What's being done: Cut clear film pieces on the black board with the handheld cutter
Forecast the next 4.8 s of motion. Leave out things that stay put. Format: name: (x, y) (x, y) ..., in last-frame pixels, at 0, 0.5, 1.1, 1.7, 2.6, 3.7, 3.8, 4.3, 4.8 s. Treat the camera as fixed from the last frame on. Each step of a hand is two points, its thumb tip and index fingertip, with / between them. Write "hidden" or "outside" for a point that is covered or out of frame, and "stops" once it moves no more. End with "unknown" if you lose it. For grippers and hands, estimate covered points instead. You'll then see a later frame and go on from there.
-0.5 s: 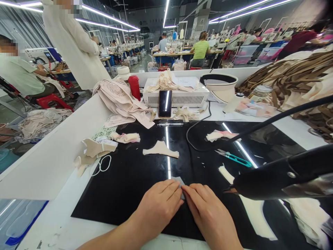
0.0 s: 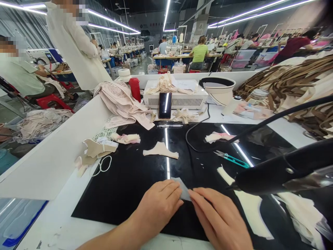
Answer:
clear film piece: (181, 189) (190, 200) stops
black handheld cutter: (286, 172) (286, 172) (246, 170) (242, 165) (235, 161) (254, 166) (265, 175) outside (321, 206)
left hand: (183, 200)/(183, 190) (189, 213)/(188, 202) (190, 213)/(188, 200) (189, 213)/(187, 201) (190, 213)/(187, 200) (189, 214)/(188, 201) (188, 213)/(188, 202) (186, 214)/(189, 204) (201, 222)/(198, 206)

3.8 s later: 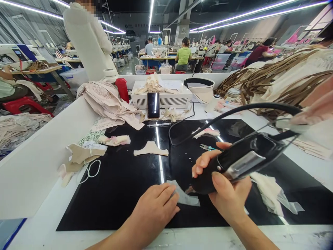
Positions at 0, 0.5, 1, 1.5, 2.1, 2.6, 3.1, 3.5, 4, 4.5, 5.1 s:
black handheld cutter: (237, 161) (274, 178) (261, 177) (255, 180) (264, 178) (259, 177) (261, 180) (245, 174) (212, 171) (197, 166) (194, 168)
left hand: (179, 206)/(179, 196) (177, 207)/(180, 198) (191, 213)/(188, 198) (189, 215)/(190, 202) (197, 220)/(196, 205) (195, 219)/(196, 204) (195, 221)/(197, 205) (155, 211)/(159, 196) (152, 203)/(155, 203) (149, 202)/(154, 196) (142, 200)/(149, 197)
right hand: (212, 171)/(220, 147) (243, 186)/(252, 158) (238, 188)/(248, 161) (232, 190)/(246, 163) (237, 189)/(252, 163) (234, 185)/(247, 163) (239, 191)/(247, 166) (208, 192)/(227, 160) (178, 191)/(192, 160) (166, 187)/(178, 160) (161, 186)/(174, 161)

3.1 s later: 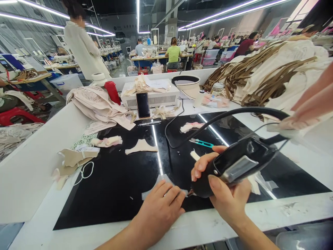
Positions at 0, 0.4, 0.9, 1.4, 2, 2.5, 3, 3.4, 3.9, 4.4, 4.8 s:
clear film piece: (165, 181) (165, 181) (165, 181) (165, 181) (165, 181) (165, 181) (165, 181) (165, 181) (165, 181) (156, 196) (159, 196)
black handheld cutter: (233, 163) (213, 161) (179, 162) (168, 159) (166, 161) (165, 161) (158, 158) (160, 161) (157, 163) (193, 160) (192, 160)
left hand: (185, 208)/(186, 194) (147, 203)/(150, 190) (145, 197)/(147, 196) (142, 196)/(146, 190) (135, 195)/(141, 191) (138, 203)/(143, 195) (138, 204)/(143, 195) (131, 203)/(139, 197) (133, 203)/(140, 194) (143, 204)/(148, 206) (152, 211)/(161, 186)
right hand: (209, 173)/(216, 151) (182, 176)/(197, 147) (156, 178)/(167, 151) (145, 176)/(156, 152) (142, 176)/(153, 153) (143, 176)/(153, 153) (137, 172)/(148, 151) (139, 175)/(148, 153) (137, 176)/(147, 155) (174, 171)/(179, 151) (170, 174)/(177, 152)

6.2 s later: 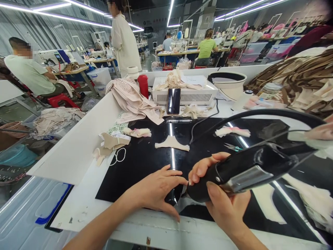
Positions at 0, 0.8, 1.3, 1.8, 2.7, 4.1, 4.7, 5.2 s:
clear film piece: (186, 201) (189, 191) (184, 182) (181, 180) (180, 183) (189, 180) stops
black handheld cutter: (242, 171) (266, 164) (274, 158) (244, 146) (246, 157) (278, 162) (269, 158) (257, 160)
left hand: (183, 225)/(192, 182) (176, 203)/(178, 193) (184, 184)/(188, 171) (186, 203)/(187, 172) (187, 205)/(189, 172) (183, 192)/(187, 183) (186, 200)/(193, 189) (185, 199)/(193, 189)
right hand: (207, 180)/(214, 159) (232, 173)/(238, 149) (237, 164)/(248, 146) (214, 153)/(225, 138) (216, 165)/(224, 147) (242, 167)/(253, 148) (232, 166)/(243, 147) (223, 167)/(236, 150)

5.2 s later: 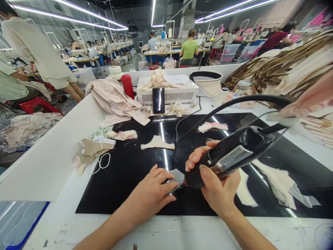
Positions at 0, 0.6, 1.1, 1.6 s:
black handheld cutter: (226, 154) (232, 156) (233, 166) (245, 162)
left hand: (173, 198)/(180, 186) (174, 209)/(183, 185) stops
right hand: (199, 164)/(209, 147) (204, 169)/(211, 149) (203, 179)/(207, 155) (208, 172)/(216, 150)

